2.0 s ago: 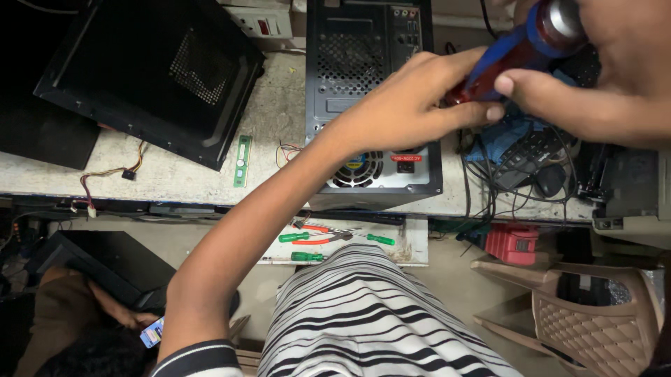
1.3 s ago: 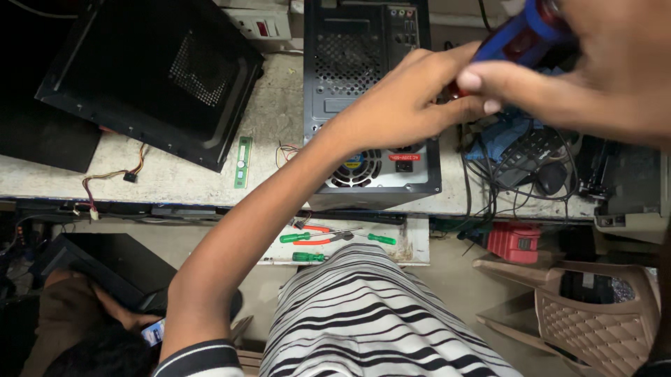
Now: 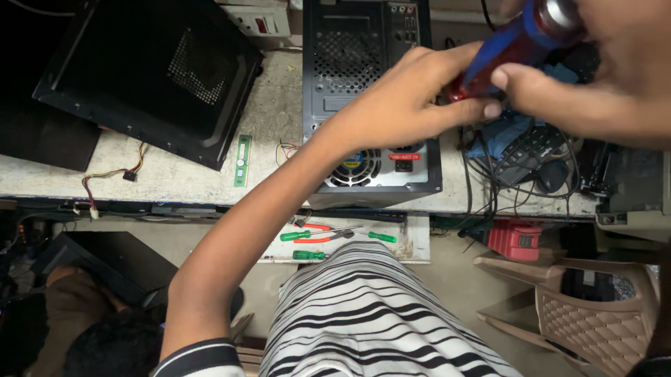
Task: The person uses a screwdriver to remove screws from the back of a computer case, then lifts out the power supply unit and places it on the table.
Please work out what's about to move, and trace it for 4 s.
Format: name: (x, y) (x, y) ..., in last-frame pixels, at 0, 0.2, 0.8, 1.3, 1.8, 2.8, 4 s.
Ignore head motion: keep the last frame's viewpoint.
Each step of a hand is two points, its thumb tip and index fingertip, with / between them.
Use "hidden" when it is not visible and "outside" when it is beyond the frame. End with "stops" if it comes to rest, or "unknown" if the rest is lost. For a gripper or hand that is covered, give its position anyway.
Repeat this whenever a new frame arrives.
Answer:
blue and red screwdriver: (503, 57) (509, 50) (514, 53) (519, 57) (553, 66) (522, 60) (520, 62)
left hand: (492, 114)/(495, 74) (493, 113)/(504, 69) (498, 117)/(499, 70) (422, 124)/(438, 106) (420, 130)/(424, 125) (495, 115)/(507, 65) (489, 122)/(500, 68)
right hand: (489, 70)/(507, 21) (500, 85)/(520, 39) (486, 64)/(505, 19) (608, 24)/(550, 30) (578, 76)/(548, 70) (544, 73)/(562, 39) (595, 27)/(566, 33)

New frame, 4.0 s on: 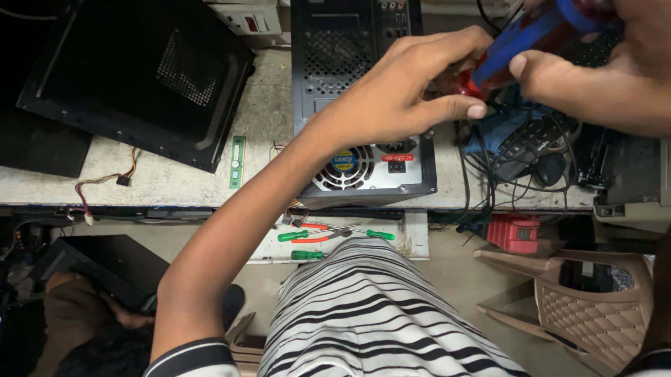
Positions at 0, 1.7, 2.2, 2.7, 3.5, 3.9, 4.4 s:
blue and red screwdriver: (512, 52) (500, 55) (500, 56) (501, 51) (500, 49) (497, 47) (503, 52)
left hand: (480, 116)/(490, 60) (487, 116)/(470, 63) (487, 119)/(472, 62) (480, 112)/(480, 62) (485, 102)/(484, 59) (479, 101)/(478, 63) (445, 104)/(460, 56)

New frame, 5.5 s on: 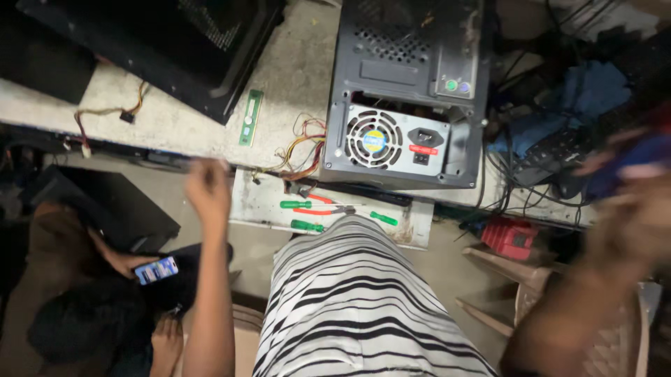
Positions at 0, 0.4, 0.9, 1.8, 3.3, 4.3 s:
blue and red screwdriver: (619, 176) (517, 185) (444, 192) stops
long green-handled screwdriver: (306, 204) (306, 204) (311, 202) (170, 301) (168, 298) (177, 296)
left hand: (222, 160)/(224, 164) (267, 219)/(265, 213) (292, 208)/(298, 199) (171, 297)/(164, 306) (170, 290)/(170, 293) (186, 285)/(191, 285)
right hand: (584, 156)/(597, 140) (456, 175)/(467, 157) (437, 182)/(443, 172) (437, 182)/(441, 176) (440, 184)/(447, 173) (436, 183)/(449, 169)

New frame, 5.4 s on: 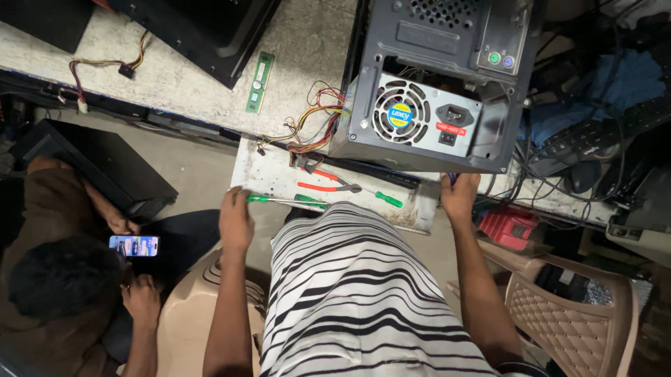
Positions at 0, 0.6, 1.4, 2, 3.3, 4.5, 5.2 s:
blue and red screwdriver: (452, 179) (450, 181) (459, 185) (460, 186) (460, 186) (451, 178) (374, 207)
long green-handled screwdriver: (264, 199) (315, 197) stops
left hand: (243, 208)/(248, 192) (294, 200)/(300, 183) (291, 134)/(285, 120) (339, 132)/(365, 75) (142, 257)/(141, 260) (299, 188)/(303, 188) (299, 201)/(304, 198)
right hand: (443, 174)/(457, 162) (442, 175)/(456, 162) (448, 178)/(472, 166) (472, 177)/(492, 168) (396, 210)/(401, 199) (442, 179)/(457, 169) (388, 223)/(387, 205)

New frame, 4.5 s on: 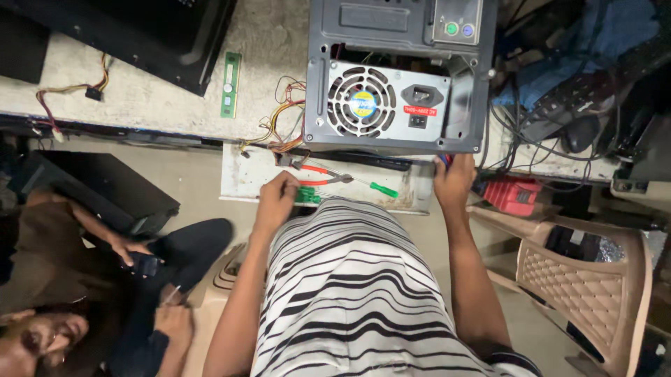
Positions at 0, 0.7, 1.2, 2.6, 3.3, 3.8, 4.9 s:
blue and red screwdriver: (445, 161) (369, 199) (371, 204) stops
black computer case: (398, 47) (398, 47) (398, 47) (454, 59) (437, 61) (382, 80) (386, 64)
grey power supply unit with cables: (387, 106) (387, 106) (387, 106) (421, 117) (442, 130) (413, 155) (427, 140)
left hand: (291, 188)/(295, 188) (294, 200)/(298, 197) (278, 190)/(283, 188) (299, 57)/(296, 49) (317, 79)/(311, 90) (280, 78)/(258, 88) (306, 58)/(270, 40)
right hand: (437, 162)/(452, 150) (388, 213)/(385, 194) (390, 189)/(392, 179) (468, 136)/(478, 83) (512, 142)/(528, 133) (482, 165)/(494, 156) (481, 147)/(491, 118)

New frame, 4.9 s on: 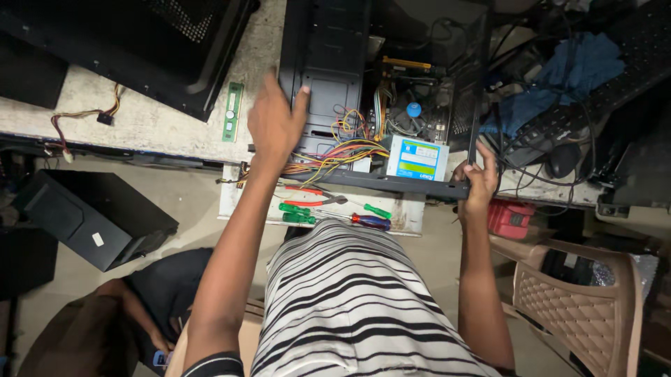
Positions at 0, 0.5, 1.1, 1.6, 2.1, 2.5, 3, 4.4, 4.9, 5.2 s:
grey power supply unit with cables: (417, 159) (420, 161) (417, 153) (422, 145) (429, 138) (440, 133) (444, 126) (340, 63) (330, 38) (328, 17)
left hand: (306, 88)/(272, 72) (405, 166)/(416, 145) (410, 175)/(423, 142) (402, 172)/(428, 125) (408, 169)/(434, 105) (417, 165)/(445, 94) (418, 160)/(450, 80) (316, 126)/(271, 1) (285, 30)/outside outside
right hand: (467, 166)/(475, 140) (478, 173)/(488, 162) (428, 184)/(439, 160) (427, 173)/(441, 133) (437, 175)/(445, 114) (446, 171)/(456, 103) (449, 166)/(462, 94) (485, 79)/(496, 11) (372, 143)/(371, 120) (383, 134)/(382, 132)

